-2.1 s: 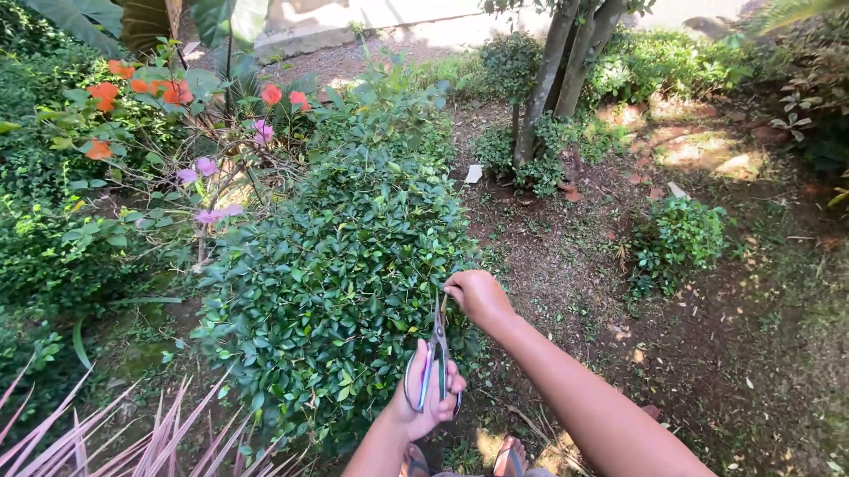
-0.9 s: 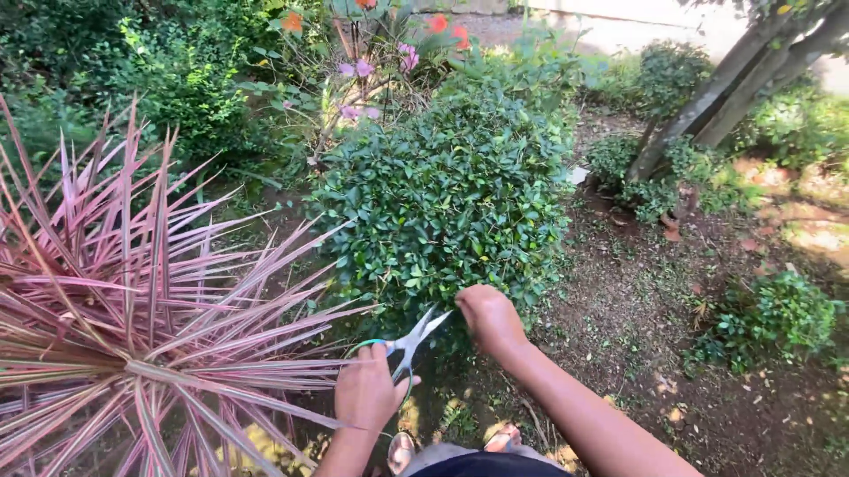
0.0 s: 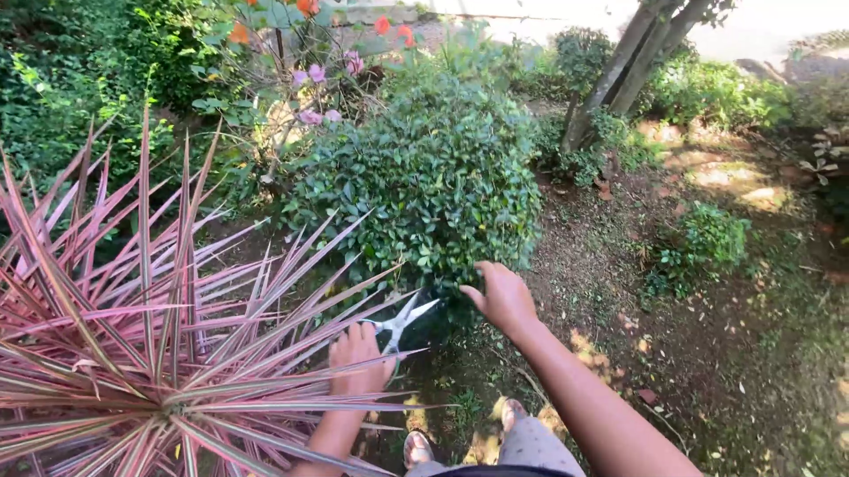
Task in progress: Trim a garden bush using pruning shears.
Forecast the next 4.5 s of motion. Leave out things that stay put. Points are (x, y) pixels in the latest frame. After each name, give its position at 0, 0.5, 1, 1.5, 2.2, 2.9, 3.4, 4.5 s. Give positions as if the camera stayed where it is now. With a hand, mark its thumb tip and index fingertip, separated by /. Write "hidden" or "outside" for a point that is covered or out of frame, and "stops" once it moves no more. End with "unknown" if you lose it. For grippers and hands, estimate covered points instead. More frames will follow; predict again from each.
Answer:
metal pruning shears with iridescent loop handles: (390, 330) (435, 297) (420, 302) (414, 379) (448, 360) (445, 356) (452, 353) (448, 366)
left hand: (402, 358)/(371, 336) (435, 325)/(415, 297) (425, 325)/(403, 311) (423, 391)/(407, 408) (461, 351)/(454, 375) (446, 348)/(454, 372) (437, 344)/(464, 375) (459, 366)/(451, 388)
right hand: (467, 284)/(478, 268) (478, 267)/(486, 269) (496, 271)/(500, 274) (453, 313)/(455, 325) (480, 318)/(478, 326) (483, 317)/(490, 334) (470, 285)/(472, 283) (475, 276)/(469, 253)

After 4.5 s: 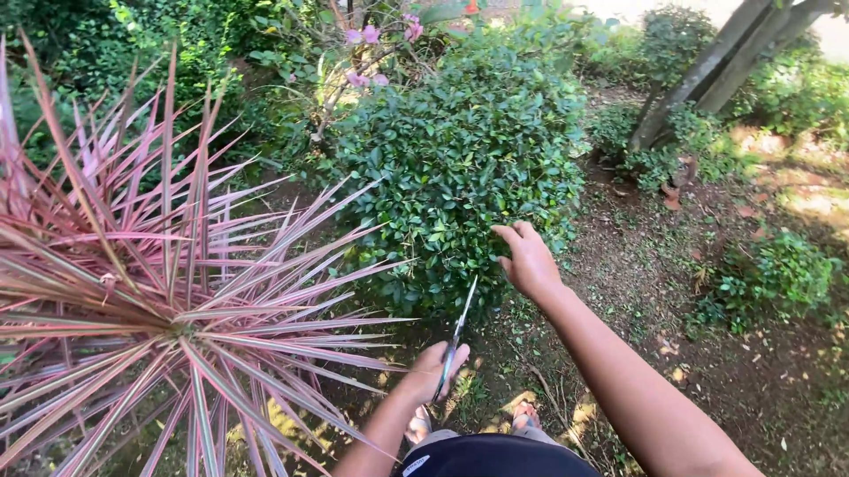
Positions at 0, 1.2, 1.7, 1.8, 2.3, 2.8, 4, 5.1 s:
metal pruning shears with iridescent loop handles: (455, 342) (399, 219) (401, 219) (405, 213) (423, 206) (439, 196) (356, 259) (370, 212)
left hand: (466, 344)/(455, 364) (419, 242)/(380, 219) (422, 240)/(383, 223) (426, 238)/(388, 219) (443, 227)/(403, 208) (441, 211)/(423, 211) (368, 260)/(335, 263) (378, 224)/(353, 226)
right hand: (499, 257)/(497, 232) (445, 188)/(443, 160) (441, 162)/(438, 160) (446, 153)/(440, 152) (464, 149)/(458, 144) (463, 147)/(459, 147) (368, 184)/(361, 179) (376, 178)/(372, 179)

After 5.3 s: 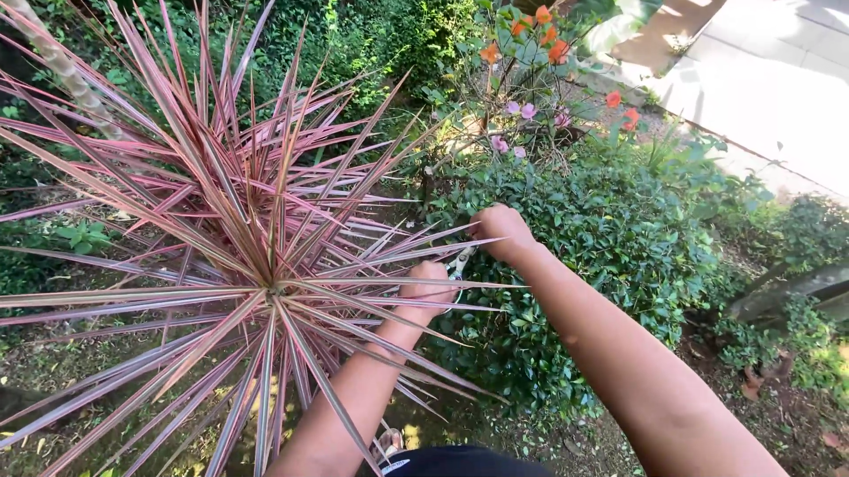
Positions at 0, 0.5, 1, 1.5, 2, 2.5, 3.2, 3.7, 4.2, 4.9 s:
metal pruning shears with iridescent loop handles: (455, 268) (412, 310) (447, 300) (448, 306) (435, 300) (424, 395) (466, 392) (439, 395) (413, 389) (391, 372)
left hand: (455, 284)/(439, 285) (429, 316)/(398, 292) (451, 325)/(424, 299) (452, 329)/(427, 304) (439, 325)/(415, 304) (434, 402)/(414, 408) (477, 400)/(452, 407) (446, 402)/(424, 410) (420, 396)/(400, 405) (398, 377)/(370, 379)
right hand: (477, 238)/(475, 236) (537, 235)/(524, 234) (559, 275)/(558, 254) (496, 275)/(494, 269) (555, 278)/(545, 264) (508, 377)/(518, 363) (516, 407)/(516, 411) (503, 416)/(506, 425) (465, 384)/(474, 384) (444, 375)/(441, 384)

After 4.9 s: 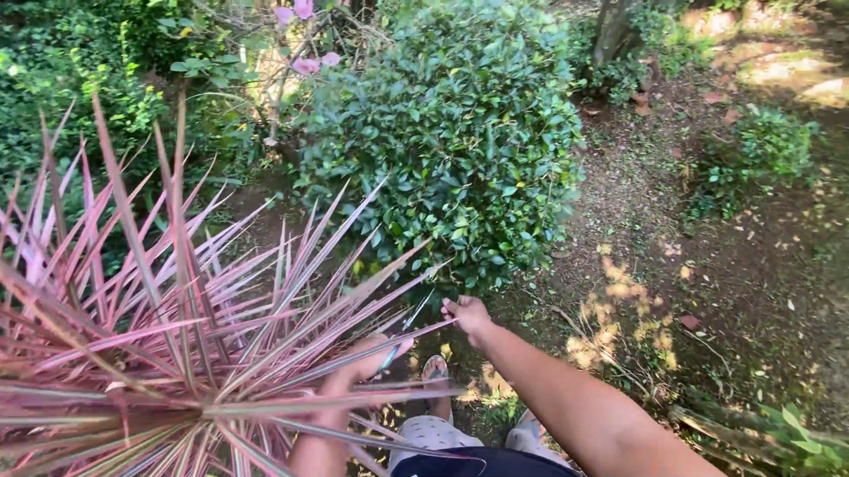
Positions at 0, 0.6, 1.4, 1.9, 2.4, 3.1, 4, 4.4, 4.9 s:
metal pruning shears with iridescent loop handles: (401, 338) (414, 320) (642, 394) outside hidden hidden hidden hidden hidden
left hand: (410, 338)/(389, 357) (439, 318)/(424, 306) unknown
right hand: (443, 298)/(445, 306) (462, 311)/(466, 314) outside outside unknown

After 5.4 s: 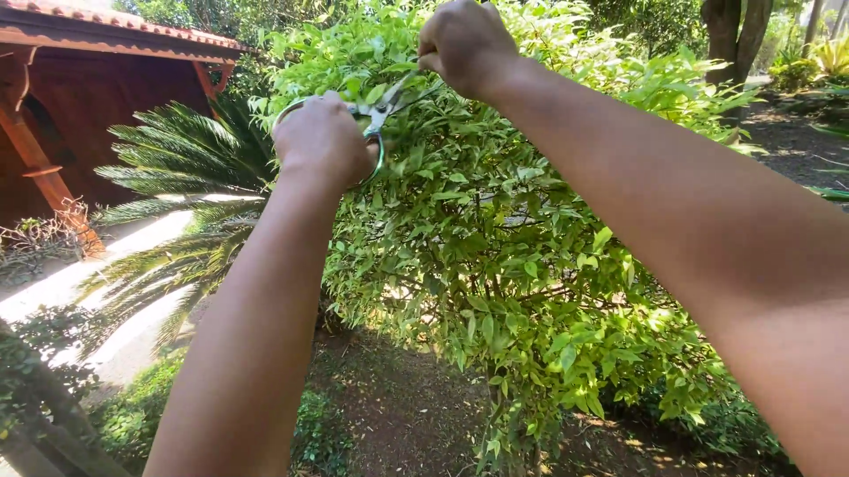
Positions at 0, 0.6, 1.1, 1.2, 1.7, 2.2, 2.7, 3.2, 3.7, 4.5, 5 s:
metal pruning shears with iridescent loop handles: (367, 119) (376, 120) (268, 165) (281, 166) (341, 134) (284, 147) (307, 144) (301, 143) (310, 231) (362, 269) (309, 260)
left hand: (388, 148)/(329, 119) (395, 157)/(337, 117) (299, 197)/(241, 163) (306, 198)/(246, 163) (345, 158)/(312, 140) (306, 176)/(254, 145) (321, 170)/(280, 144) (314, 171)/(281, 144) (307, 247)/(291, 220) (358, 281)/(351, 258) (305, 281)/(295, 249)
right hand: (419, 63)/(424, 59) (428, 70)/(432, 68) (392, 97)/(392, 76) (367, 102)/(355, 68) (369, 95)/(360, 94) (372, 96)/(370, 76) (352, 101)/(352, 97) (364, 126)/(378, 118) (341, 254)/(338, 236) (327, 282)/(323, 277) (317, 277)/(316, 261)

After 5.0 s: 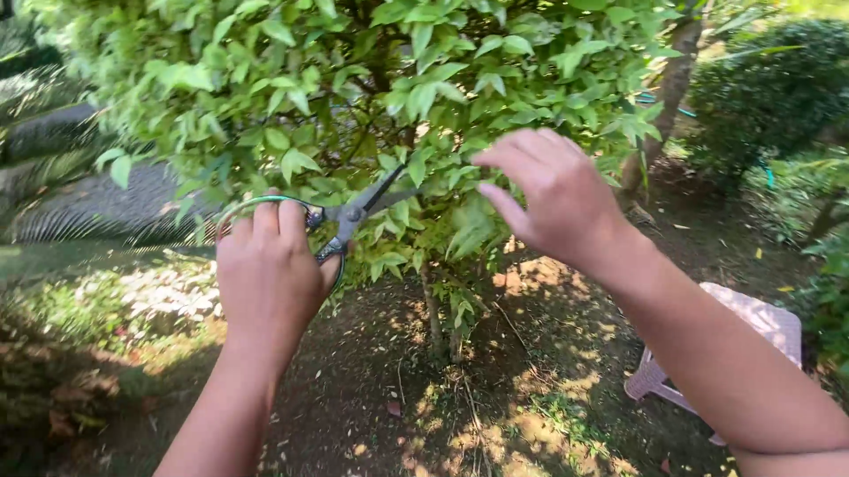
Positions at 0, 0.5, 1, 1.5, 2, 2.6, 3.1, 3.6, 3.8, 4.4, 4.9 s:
metal pruning shears with iridescent loop handles: (334, 221) (204, 186) (207, 139) (245, 124) (147, 159) (194, 119) outside (193, 31) (135, 33) outside outside
left hand: (340, 260)/(294, 219) (232, 215)/(155, 188) (225, 178)/(154, 141) (247, 156)/(204, 132) (174, 193)/(98, 168) (195, 149)/(159, 124) (183, 43)/outside (204, 72)/(152, 40) (168, 82)/(83, 38) (157, 10)/outside (110, 20)/outside
right hand: (490, 191)/(479, 167) (347, 145)/(344, 109) (292, 86)/(282, 80) (289, 90)/(282, 85) (213, 72)/(204, 67) (243, 82)/(241, 71) outside outside outside outside outside

